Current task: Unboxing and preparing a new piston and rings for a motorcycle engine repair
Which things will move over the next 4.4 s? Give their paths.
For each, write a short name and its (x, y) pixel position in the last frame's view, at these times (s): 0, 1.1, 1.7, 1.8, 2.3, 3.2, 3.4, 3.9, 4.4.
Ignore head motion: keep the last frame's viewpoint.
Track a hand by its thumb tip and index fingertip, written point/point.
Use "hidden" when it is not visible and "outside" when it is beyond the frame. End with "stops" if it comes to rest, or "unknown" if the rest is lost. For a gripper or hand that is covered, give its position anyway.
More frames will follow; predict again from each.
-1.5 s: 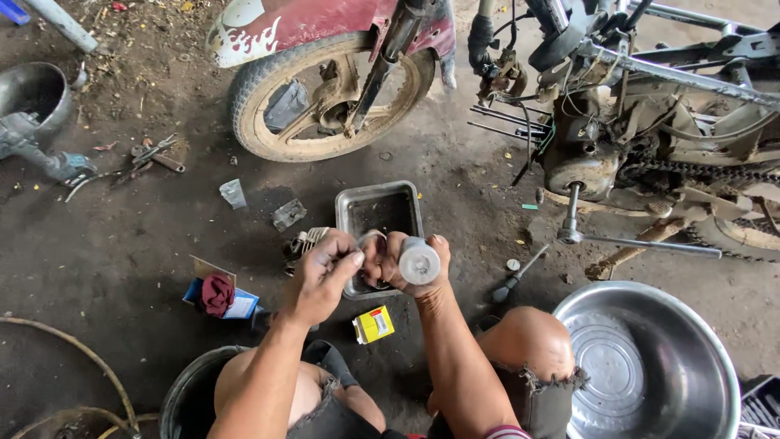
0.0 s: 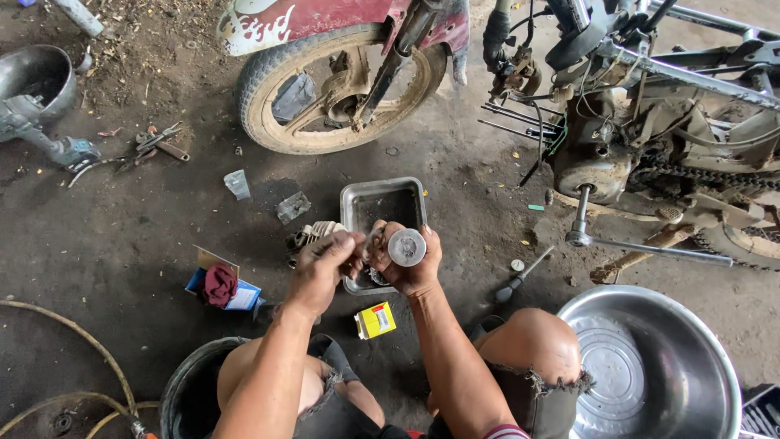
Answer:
silver piston: (406, 248) (407, 237) (394, 240) (393, 241) (391, 244) (403, 256) (407, 261) (359, 246) (364, 237)
thin metal piston rings: (373, 244) (375, 238) (359, 245) (357, 246) (354, 243) (372, 255) (371, 257) hidden hidden
left hand: (352, 244)/(360, 238) (367, 251)/(361, 253) (341, 237)/(343, 239) (340, 238)/(341, 235) (337, 239)/(339, 241) (322, 242)/(325, 235) (328, 243)/(321, 230) (329, 244)/(334, 238) (352, 254)/(358, 249)
right hand: (428, 228)/(387, 248) (425, 214)/(387, 235) (409, 218)/(374, 237) (409, 218)/(375, 239) (408, 219)/(377, 244) (417, 227)/(382, 260) (424, 235)/(385, 264) (349, 277)/(358, 234) (348, 256)/(367, 222)

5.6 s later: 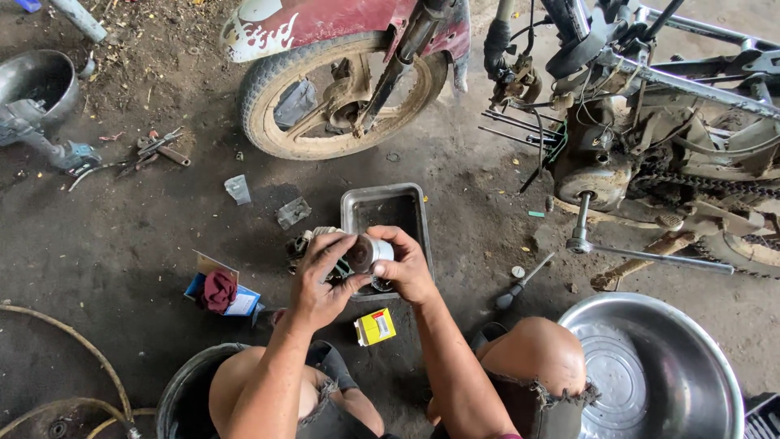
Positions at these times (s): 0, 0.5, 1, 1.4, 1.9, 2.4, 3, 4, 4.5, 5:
silver piston: (369, 255) (364, 262) (373, 258) (437, 269) (413, 268) (422, 257) (433, 271) (398, 265) (389, 269) (399, 266)
thin metal piston rings: hidden hidden hidden (380, 277) (365, 247) (382, 268) (386, 294) (361, 247) (355, 246) (362, 253)
left hand: (370, 275)/(354, 238) (364, 290)/(357, 247) (369, 289)/(350, 242) (376, 268)/(374, 270) (344, 253)/(344, 262) (346, 258)/(349, 269) (372, 258)/(373, 265) (342, 246)/(342, 248) (334, 247)/(335, 251) (334, 256)/(340, 247)
right hand: (372, 270)/(372, 232) (351, 289)/(359, 234) (379, 263)/(361, 244) (452, 251)/(424, 271) (428, 245)/(396, 262) (439, 235)/(407, 242) (448, 248)/(422, 267) (407, 241)/(381, 253) (398, 243)/(373, 256) (408, 240)/(381, 254)

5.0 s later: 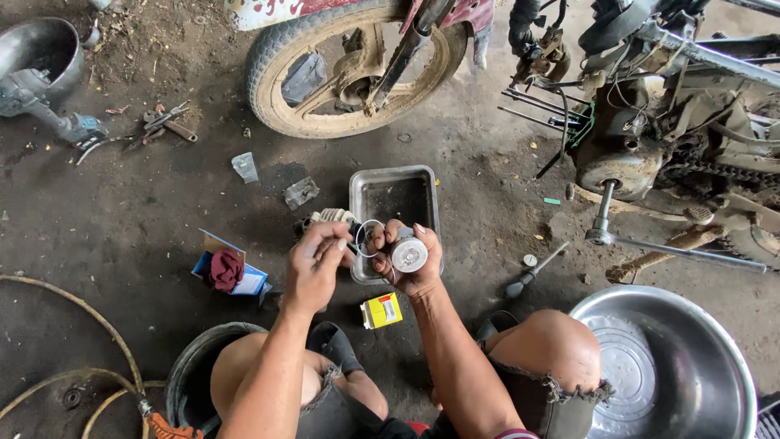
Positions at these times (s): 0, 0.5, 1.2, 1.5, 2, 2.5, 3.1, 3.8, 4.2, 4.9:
silver piston: (408, 252) (400, 249) (358, 235) (361, 234) (360, 231) (360, 230) (364, 232) (369, 233) stops
left hand: (341, 241)/(348, 231) (337, 236)/(342, 233) (326, 239)/(336, 226) (342, 244)/(347, 237) (351, 246)/(352, 241) (349, 244)/(354, 240) (355, 246)/(363, 245) (370, 246)/(364, 247) stops
right hand: (419, 226)/(390, 239) (413, 221)/(383, 233) (367, 242)/(358, 218) (352, 255)/(359, 214) (346, 258)/(364, 211) (347, 255)/(366, 210) (357, 259)/(369, 214) (385, 221)/(363, 216) (380, 222)/(364, 225) (375, 228)/(365, 219)

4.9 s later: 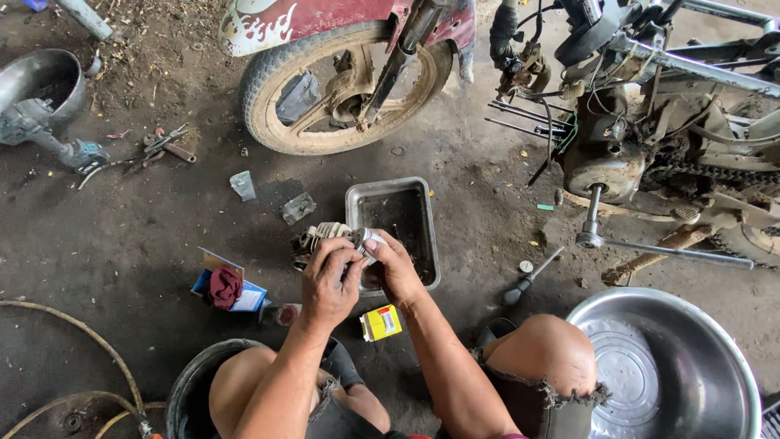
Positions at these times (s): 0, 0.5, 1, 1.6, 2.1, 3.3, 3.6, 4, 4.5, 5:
left hand: (365, 257)/(358, 257) (365, 255)/(359, 256) (367, 255)/(362, 257) (363, 248)/(360, 249) (366, 250)/(360, 247) (362, 246)/(349, 237) (364, 248)/(349, 233) (359, 248)/(356, 249) stops
right hand: (369, 240)/(359, 231) (371, 236)/(359, 234) (384, 223)/(355, 241) (382, 226)/(361, 222) (390, 223)/(358, 221) (396, 223)/(356, 224) (389, 225)/(354, 224) (386, 230)/(367, 217) stops

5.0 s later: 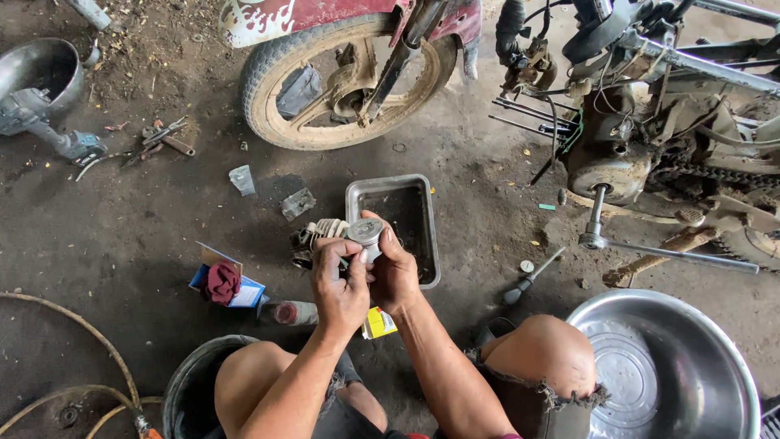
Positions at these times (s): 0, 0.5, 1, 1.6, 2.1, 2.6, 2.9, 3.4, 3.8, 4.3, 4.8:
left hand: (362, 250)/(357, 251) (359, 248)/(358, 252) (362, 251)/(357, 253) (355, 249)/(353, 250) (359, 242)/(356, 224) (354, 244)/(357, 234) (346, 245)/(350, 238) (344, 248)/(348, 243) (341, 250)/(337, 243) (341, 257)/(338, 250) (369, 259)/(359, 220)
right hand: (384, 229)/(365, 214) (383, 229)/(362, 216) (381, 233)/(362, 216) (383, 230)/(360, 218) (376, 227)/(356, 232) (381, 229)/(369, 214) (374, 237)/(363, 215) (371, 236)/(358, 216) (368, 240)/(362, 215) (362, 242)/(361, 210) (381, 230)/(358, 219)

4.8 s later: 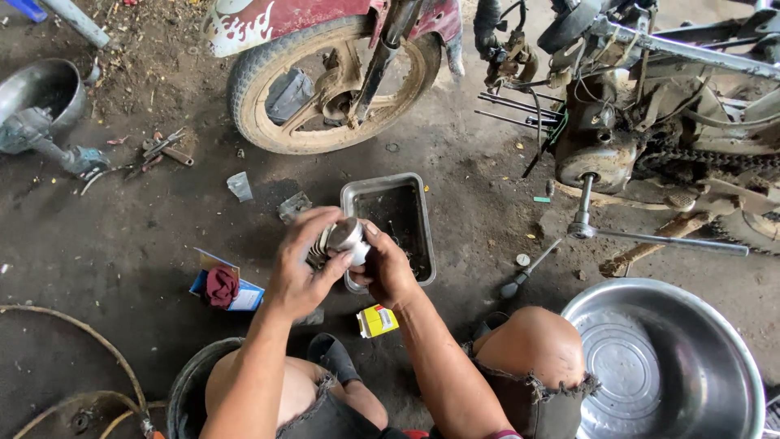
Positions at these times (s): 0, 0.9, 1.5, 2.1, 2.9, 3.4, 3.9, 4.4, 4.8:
silver piston: (347, 240) (357, 246) (393, 222) (404, 212) (403, 214) (410, 226) (414, 226) (408, 212) (405, 210)
left hand: (350, 254)/(338, 217) (354, 253)/(352, 218) (380, 237)/(375, 197) (395, 220)/(390, 177) (395, 227)/(393, 200) (418, 237)/(410, 204) (420, 238)/(409, 204) (403, 222)/(406, 197) (401, 217)/(405, 197)
right hand: (365, 227)/(343, 217) (362, 237)/(358, 232) (393, 210)/(391, 212) (405, 193)/(401, 202) (405, 198)/(410, 207) (416, 193)/(411, 219) (419, 197)/(422, 209) stops

